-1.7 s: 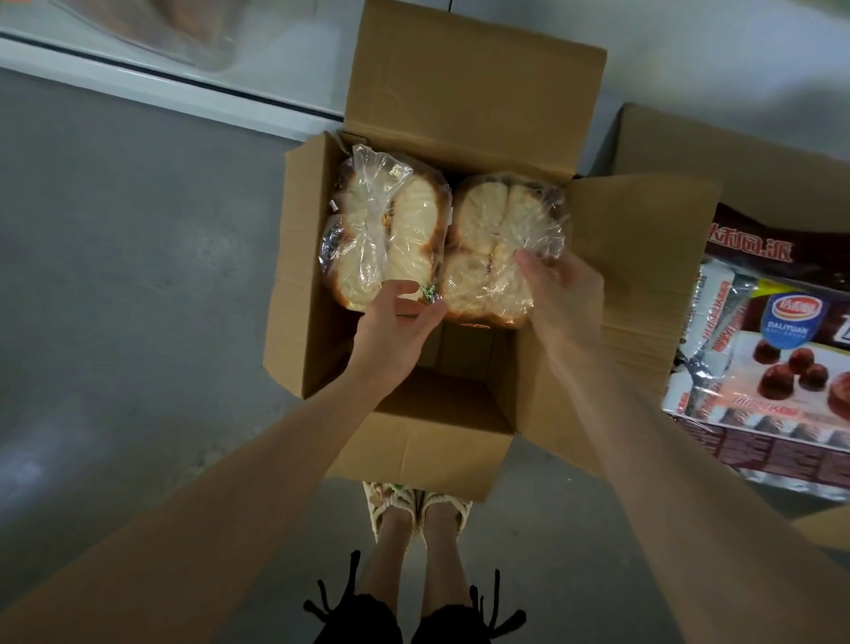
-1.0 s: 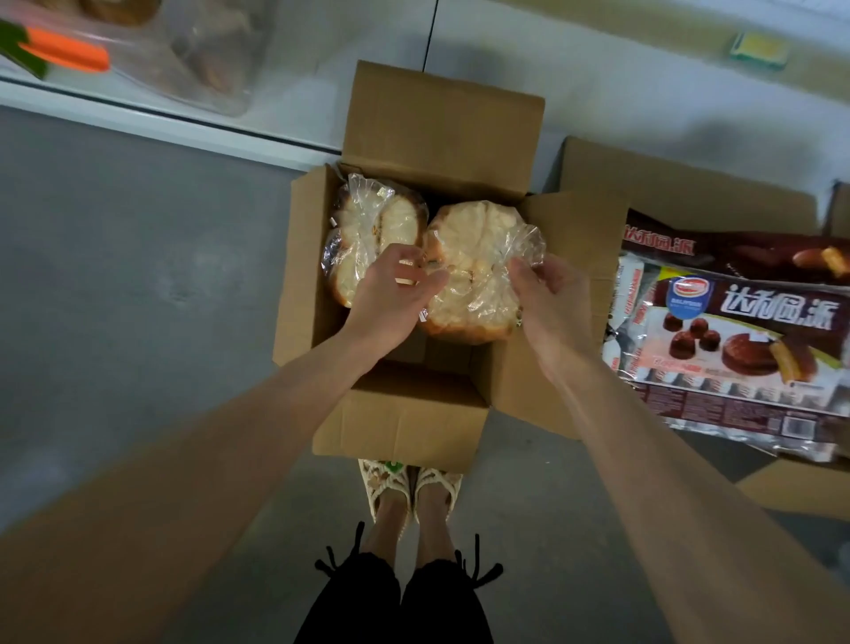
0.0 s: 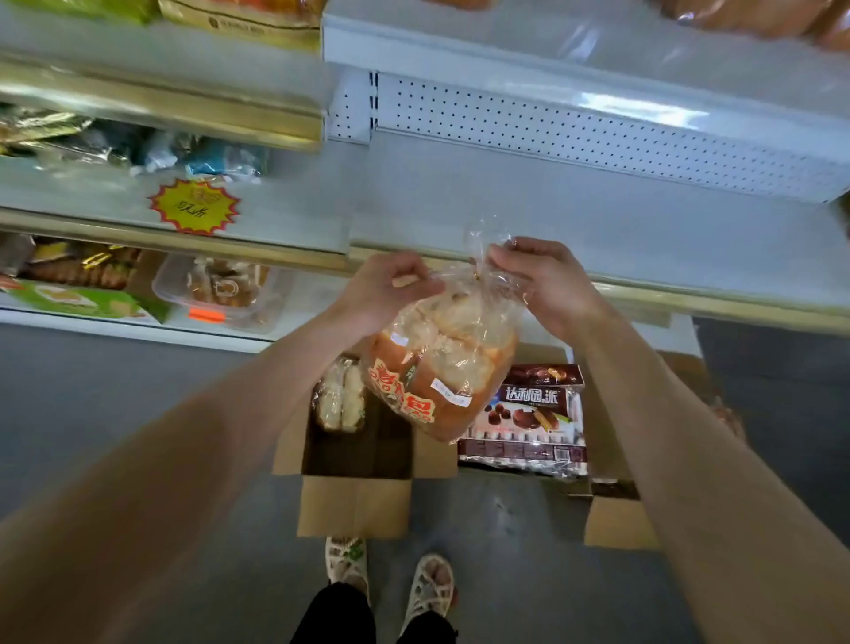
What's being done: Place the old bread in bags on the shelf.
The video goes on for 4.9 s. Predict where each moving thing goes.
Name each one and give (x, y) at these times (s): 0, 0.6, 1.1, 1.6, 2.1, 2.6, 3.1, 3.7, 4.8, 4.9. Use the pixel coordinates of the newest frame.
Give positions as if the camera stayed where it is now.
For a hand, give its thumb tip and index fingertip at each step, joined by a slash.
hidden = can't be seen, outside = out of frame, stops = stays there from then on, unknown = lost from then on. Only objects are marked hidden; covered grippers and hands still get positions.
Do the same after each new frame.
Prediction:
clear bag of Old Bread: (442, 352) (612, 282) outside hidden hidden outside outside outside outside outside
left hand: (444, 285)/(431, 293) outside unknown
right hand: (483, 254)/(482, 262) outside/(778, 2) unknown

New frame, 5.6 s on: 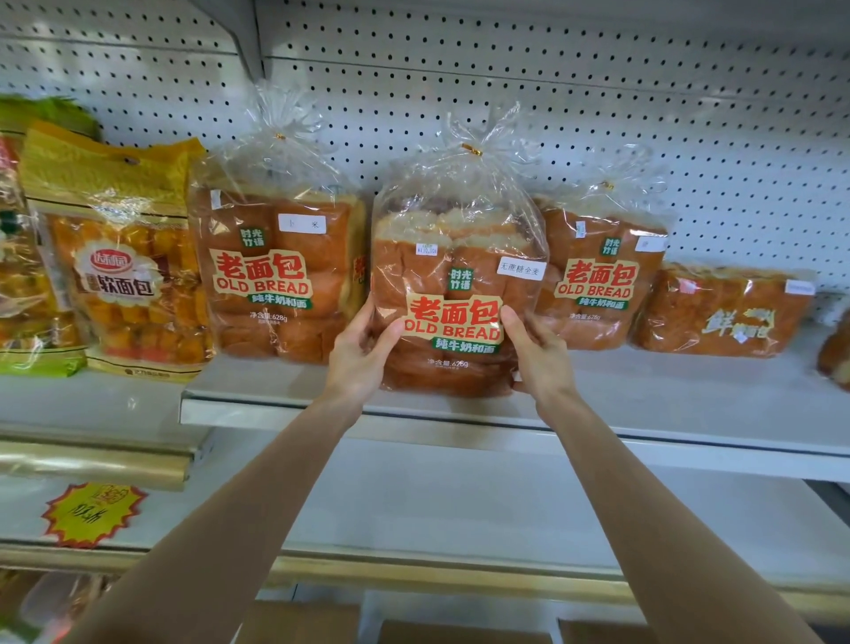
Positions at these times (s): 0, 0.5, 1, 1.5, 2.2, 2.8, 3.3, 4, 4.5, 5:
clear bag of Old Bread: (454, 297) (453, 291) stops
left hand: (403, 318)/(384, 287) (400, 308)/(383, 279) (401, 303)/(387, 278) (402, 304)/(386, 276) (407, 282)/(379, 240) (418, 281)/(377, 242) unknown
right hand: (505, 307)/(503, 303) (491, 299)/(492, 299) (489, 296)/(491, 296) (485, 298)/(488, 293) (489, 278)/(517, 245) (496, 291)/(534, 254) unknown

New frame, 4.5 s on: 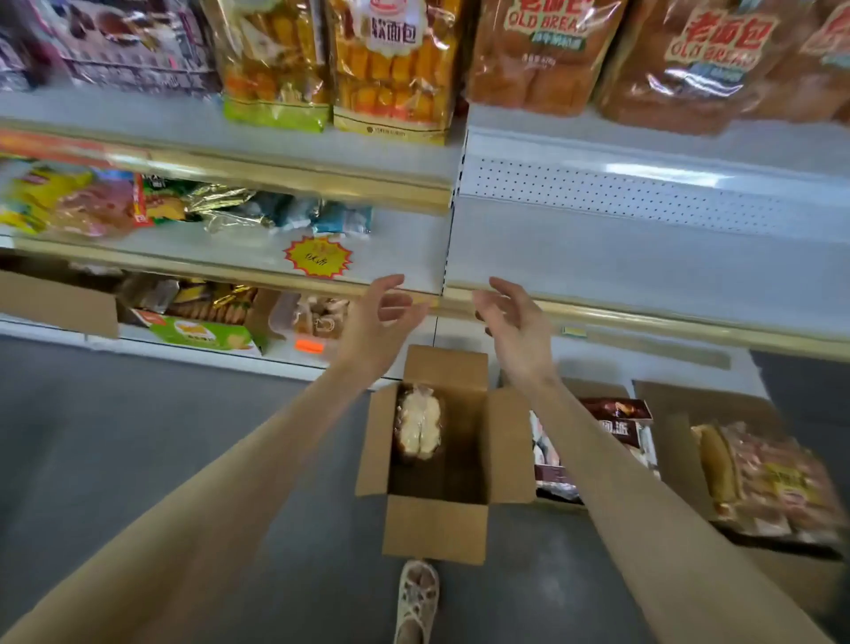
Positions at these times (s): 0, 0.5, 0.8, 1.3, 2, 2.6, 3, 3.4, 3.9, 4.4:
clear bag of Old Bread: (418, 424) (418, 424) (418, 424) (418, 424) (419, 416) (439, 417) (459, 385) (486, 313) (571, 176) (671, 15)
left hand: (424, 303)/(405, 278) (417, 359)/(406, 352) (412, 397)/(403, 392) (407, 416)/(400, 413) (403, 412)/(395, 410) (422, 393)/(415, 389) (448, 371)/(441, 354) (486, 268)/(481, 219) (620, 61)/(591, 13) outside
right hand: (477, 290)/(485, 278) (458, 359)/(462, 354) (444, 396)/(454, 395) (418, 404)/(431, 407) (429, 405)/(423, 405) (455, 386)/(448, 395) (480, 328)/(483, 356) (555, 158)/(549, 194) outside outside

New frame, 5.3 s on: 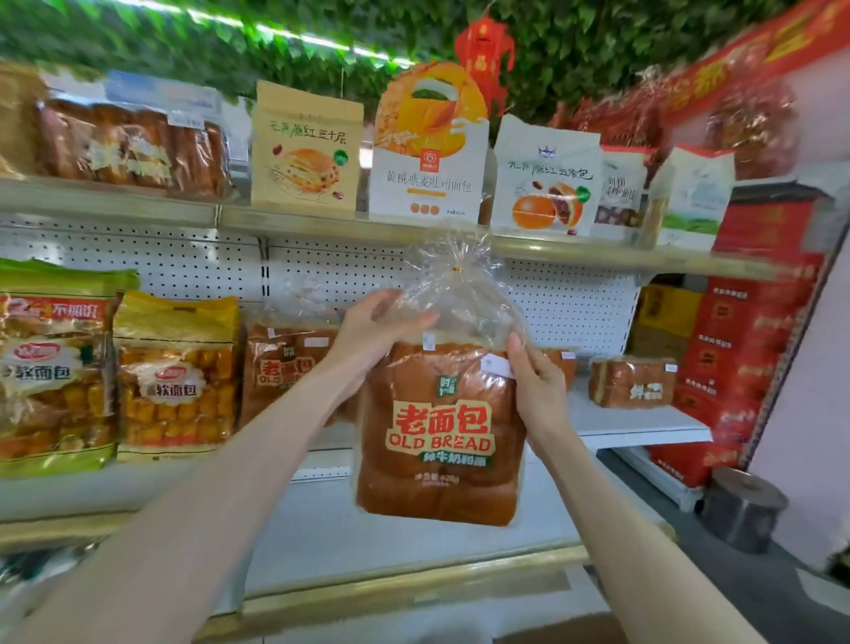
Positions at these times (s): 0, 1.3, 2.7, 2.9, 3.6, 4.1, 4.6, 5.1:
clear bag of Old Bread: (441, 412) (505, 363) (499, 374) (500, 376) (492, 372) (486, 367) stops
left hand: (443, 315)/(407, 283) (515, 321)/(465, 309) (497, 372)/(451, 353) (500, 383)/(457, 362) (473, 379)/(450, 361) (468, 372)/(445, 355) stops
right hand: (506, 336)/(487, 344) (529, 321)/(520, 327) (518, 374)/(531, 347) (518, 384)/(532, 352) (513, 375)/(524, 353) (507, 369)/(517, 348) stops

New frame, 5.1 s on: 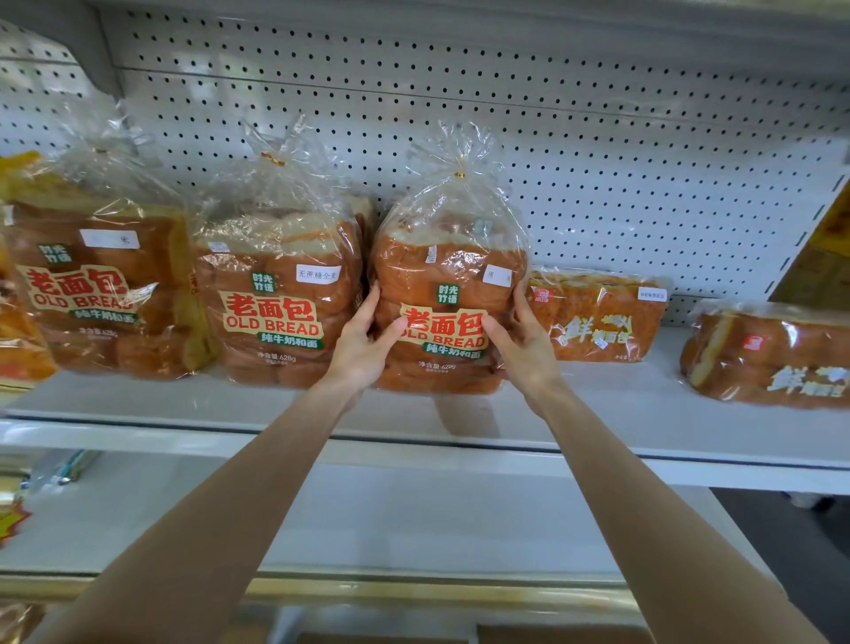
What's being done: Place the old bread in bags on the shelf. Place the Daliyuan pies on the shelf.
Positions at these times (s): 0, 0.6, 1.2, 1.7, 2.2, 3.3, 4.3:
left hand: (403, 314)/(374, 276) (435, 357)/(381, 301) outside outside outside outside outside
right hand: (485, 315)/(520, 276) (527, 342)/(550, 296) outside/(520, 628) outside outside outside outside

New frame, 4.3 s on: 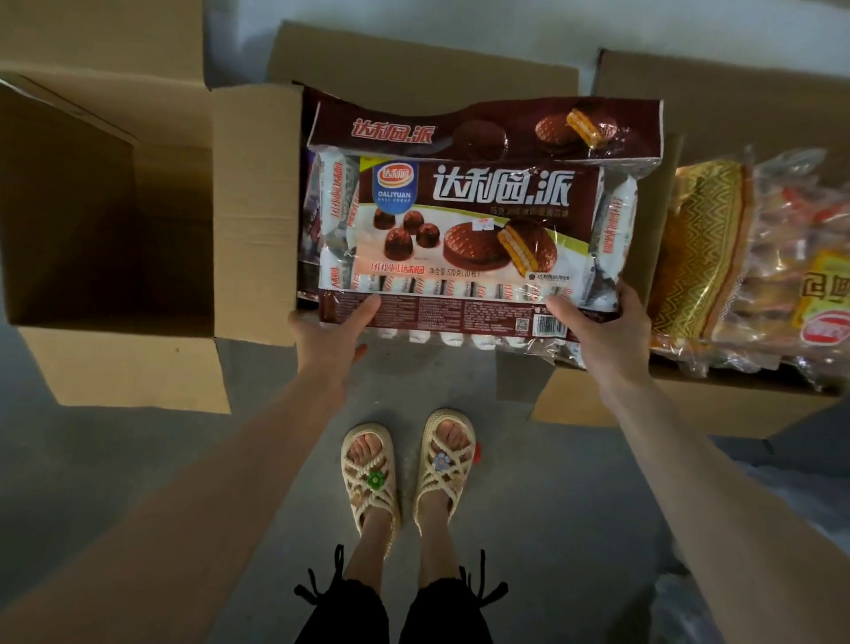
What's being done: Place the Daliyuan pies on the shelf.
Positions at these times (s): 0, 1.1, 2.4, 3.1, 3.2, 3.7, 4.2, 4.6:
left hand: (377, 294)/(327, 298) (301, 335)/(252, 312) unknown
right hand: (547, 294)/(590, 275) (631, 343)/(693, 292) unknown

